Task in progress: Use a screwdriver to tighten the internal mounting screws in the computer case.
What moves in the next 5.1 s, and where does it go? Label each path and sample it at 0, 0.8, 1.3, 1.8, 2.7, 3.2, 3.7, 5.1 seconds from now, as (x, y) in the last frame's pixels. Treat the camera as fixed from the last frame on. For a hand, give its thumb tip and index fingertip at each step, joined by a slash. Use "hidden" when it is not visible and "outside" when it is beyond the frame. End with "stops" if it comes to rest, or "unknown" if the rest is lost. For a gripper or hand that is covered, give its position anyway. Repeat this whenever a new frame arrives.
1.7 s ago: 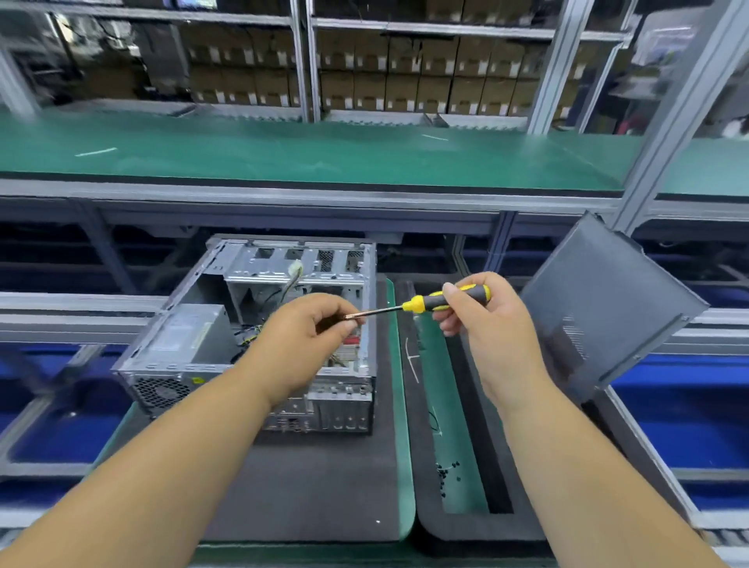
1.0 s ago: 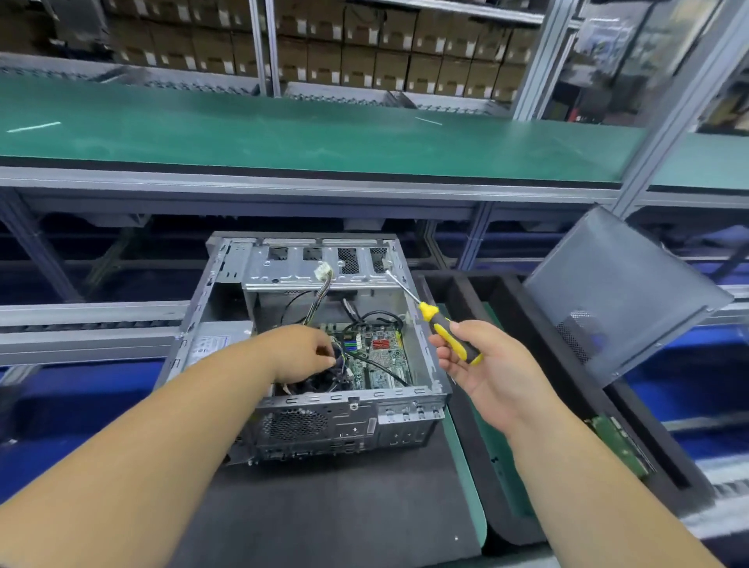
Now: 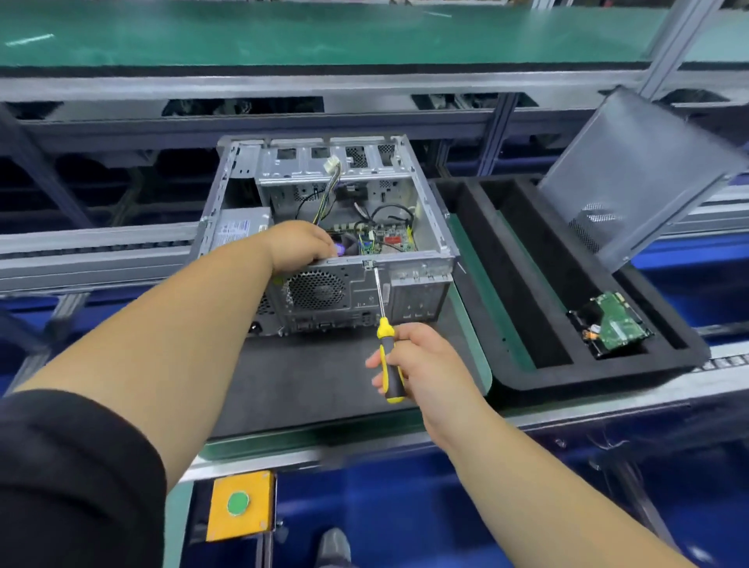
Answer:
yellow and black screwdriver: (386, 334) (354, 342) (348, 334) (347, 329) stops
small screw: (376, 271) (344, 286) (338, 280) (337, 275) (337, 273) (337, 272) hidden hidden
right hand: (387, 359)/(378, 341) (356, 356)/(348, 349) (351, 346)/(343, 341) (350, 343)/(341, 335) (353, 338)/(342, 332) (343, 328)/(341, 333) (361, 319)/(327, 335) (333, 316)/(335, 334)

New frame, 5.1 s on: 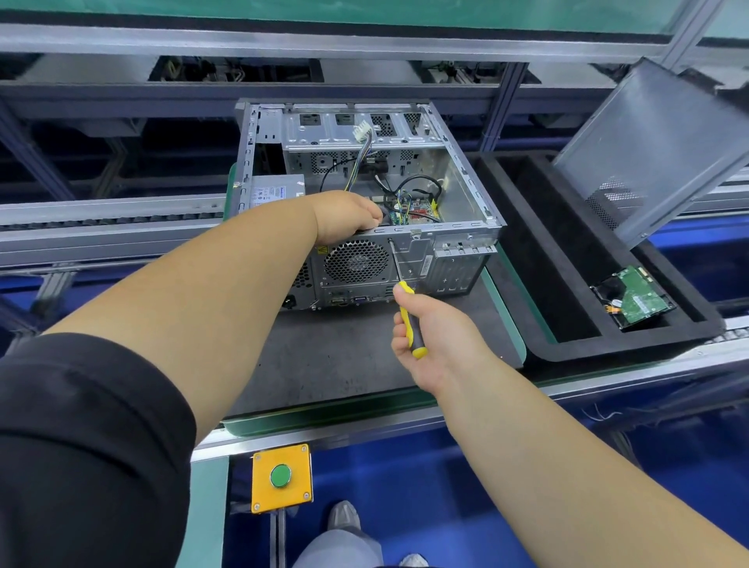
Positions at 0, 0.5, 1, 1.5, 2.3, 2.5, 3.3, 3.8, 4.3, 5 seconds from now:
left hand: (376, 218)/(382, 218) (367, 224)/(367, 234) (364, 222)/(359, 229) (373, 220)/(379, 220) (374, 222)/(381, 222) (374, 221)/(380, 222) (376, 220)/(381, 221) (369, 223)/(364, 235) (372, 221)/(379, 226) (369, 223)/(364, 233)
right hand: (389, 287)/(391, 304) (407, 281)/(386, 300) (411, 289)/(383, 301) (412, 289)/(382, 305) (401, 274)/(394, 300) (399, 284)/(389, 305) (403, 281)/(386, 304) (397, 286)/(386, 308) (408, 286)/(384, 302) (413, 282)/(396, 308)

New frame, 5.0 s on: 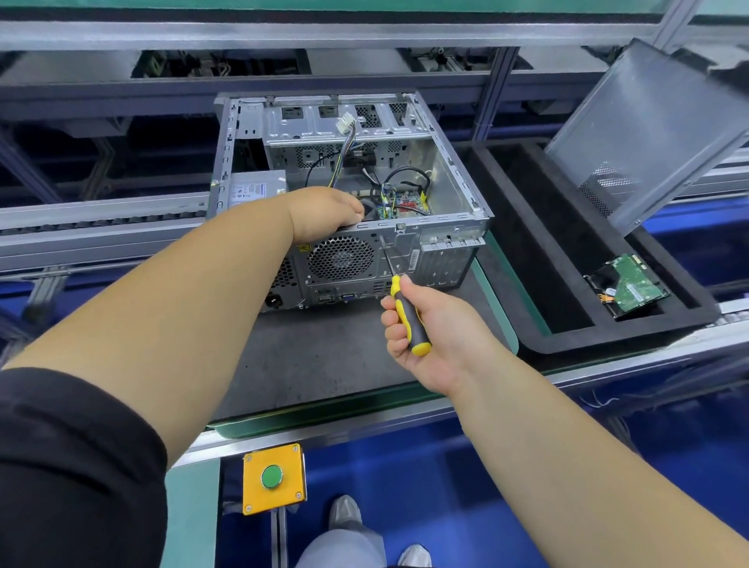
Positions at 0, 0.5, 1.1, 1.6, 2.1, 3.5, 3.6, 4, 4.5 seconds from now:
yellow and black screwdriver: (398, 290) (466, 230) (548, 173) (611, 229) (554, 287) (675, 190) (682, 187) (702, 169) (663, 182)
small screw: hidden hidden hidden hidden hidden (607, 225) (612, 220) (627, 206) (597, 226)
left hand: (352, 217)/(348, 228) (359, 195)/(361, 200) (485, 185)/(496, 181) (551, 234)/(565, 227) (517, 270)/(530, 264) (585, 228)/(581, 230) (586, 224)/(584, 224) (598, 204)/(613, 205) (575, 237)/(591, 223)
right hand: (397, 277)/(379, 304) (472, 238)/(448, 236) (574, 173)/(559, 169) (630, 210)/(624, 223) (550, 275)/(563, 279) (693, 165)/(693, 181) (703, 161)/(702, 178) (731, 138)/(726, 158) (687, 145)/(689, 162)

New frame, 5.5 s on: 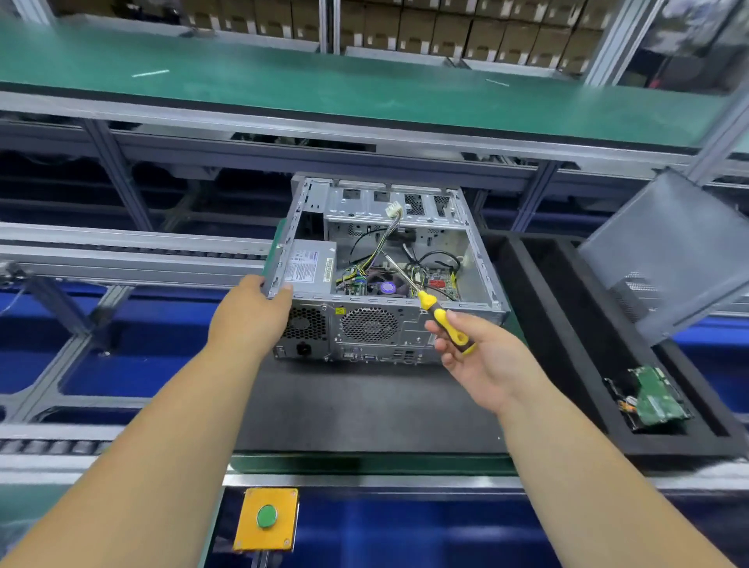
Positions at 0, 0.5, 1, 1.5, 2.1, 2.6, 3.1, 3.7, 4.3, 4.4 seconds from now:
yellow and black screwdriver: (428, 303) (404, 360) (393, 391) (385, 385) (384, 379) (388, 378) (385, 377) (384, 377) stops
small screw: (387, 256) (394, 304) (385, 335) (375, 331) (372, 329) (372, 327) (372, 328) (371, 328) hidden hidden
left hand: (285, 282)/(269, 283) (317, 306)/(287, 293) (368, 302)/(352, 316) (367, 303)/(365, 317) (368, 302)/(372, 312) (367, 302)/(370, 311) (368, 301)/(372, 307) stops
right hand: (441, 317)/(431, 317) (399, 383)/(394, 367) (387, 416)/(388, 394) (383, 407)/(382, 390) (384, 393)/(377, 387) (388, 379)/(377, 396) (381, 378)/(371, 396) (382, 374)/(371, 403) (387, 368)/(359, 395) (388, 377)/(351, 388)

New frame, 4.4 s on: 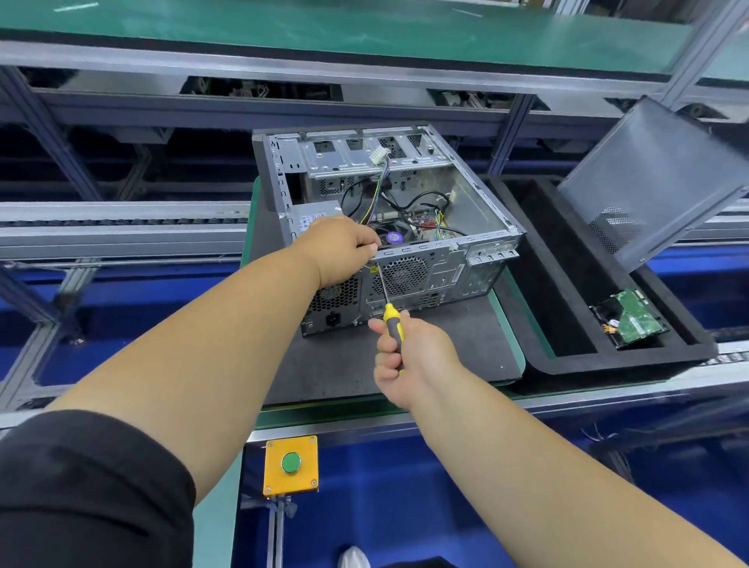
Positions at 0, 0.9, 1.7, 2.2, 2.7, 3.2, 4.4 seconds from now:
left hand: (372, 242)/(379, 248) (368, 242)/(350, 256) stops
right hand: (400, 316)/(366, 329) (389, 300)/(381, 325) (383, 304)/(374, 331) (379, 303)/(367, 326) (390, 301)/(374, 315) (398, 299)/(365, 329) (385, 296)/(379, 327)

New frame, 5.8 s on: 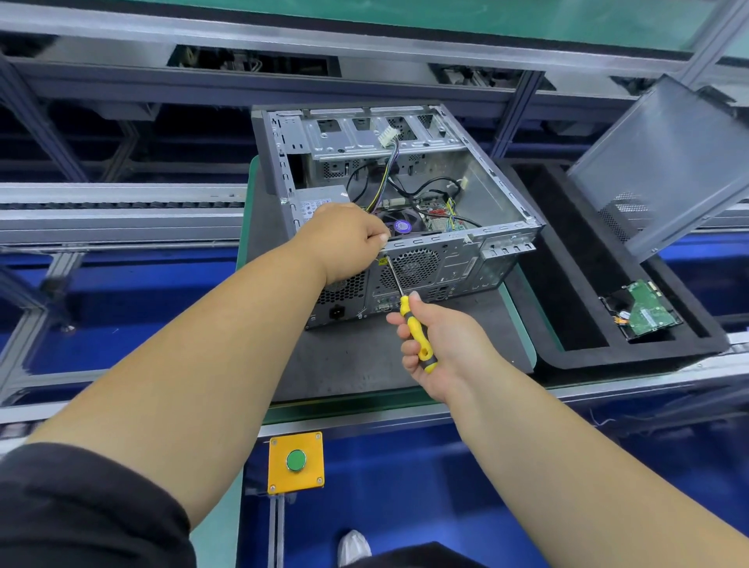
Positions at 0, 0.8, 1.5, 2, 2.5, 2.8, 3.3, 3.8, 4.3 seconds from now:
yellow and black screwdriver: (406, 308) (430, 304) (599, 238) (623, 263) (595, 300) (584, 309) (567, 323) (599, 293) (676, 243)
small screw: hidden hidden hidden hidden hidden hidden hidden (591, 322) (624, 272)
left hand: (380, 226)/(359, 243) (394, 251)/(388, 238) (445, 253)/(438, 206) (565, 278)/(578, 253) (542, 308)/(546, 290) (543, 306)/(548, 292) (541, 302)/(547, 289) (542, 302)/(552, 290) (598, 279)/(611, 274)
right hand: (407, 296)/(385, 322) (429, 293)/(409, 316) (600, 250)/(580, 243) (636, 257)/(630, 254) (596, 282)/(599, 289) (581, 294)/(585, 299) (561, 312)/(565, 314) (598, 278)/(601, 282) (696, 218)/(693, 228)

